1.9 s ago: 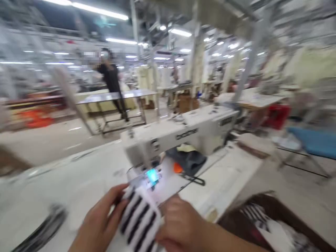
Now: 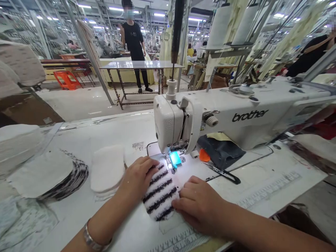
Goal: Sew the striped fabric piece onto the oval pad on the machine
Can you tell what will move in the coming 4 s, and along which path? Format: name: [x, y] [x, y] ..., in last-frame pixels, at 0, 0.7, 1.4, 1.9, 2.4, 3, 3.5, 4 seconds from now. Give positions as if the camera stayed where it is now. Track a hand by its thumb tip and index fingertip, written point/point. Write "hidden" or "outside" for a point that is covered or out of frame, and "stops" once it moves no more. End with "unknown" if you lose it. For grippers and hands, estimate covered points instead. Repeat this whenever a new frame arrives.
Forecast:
black-and-white striped oval fabric pad: [159, 192] [160, 194] [159, 190] [165, 190] [171, 190] [166, 188] stops

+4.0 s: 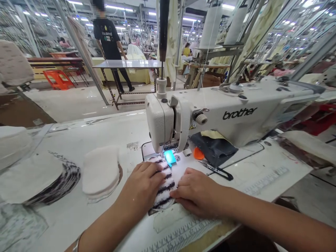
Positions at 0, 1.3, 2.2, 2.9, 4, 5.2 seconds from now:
black-and-white striped oval fabric pad: [162, 185] [156, 163] [151, 159] [151, 163] [147, 172] [156, 170]
left hand: [164, 178]/[168, 176] [162, 169]/[166, 170] [162, 165]/[163, 168] [146, 159]/[150, 159] [128, 168]/[133, 174] [155, 173]/[157, 176]
right hand: [177, 197]/[174, 199] [171, 174]/[171, 175] [172, 168]/[169, 170] [175, 170]/[171, 172] [169, 180]/[167, 179] [169, 172]/[164, 171]

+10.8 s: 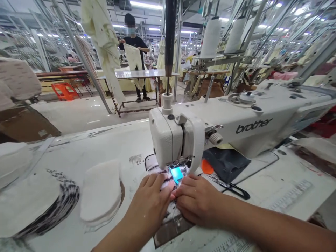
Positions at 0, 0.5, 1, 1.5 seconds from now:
black-and-white striped oval fabric pad: [164, 183] [160, 177] [152, 162] [151, 161]
left hand: [171, 194]/[176, 186] [173, 194]/[174, 196] [167, 175]/[165, 180] [166, 173]/[164, 177]
right hand: [179, 205]/[178, 206] [177, 195]/[181, 198] [176, 187]/[172, 186] [176, 188]/[172, 187]

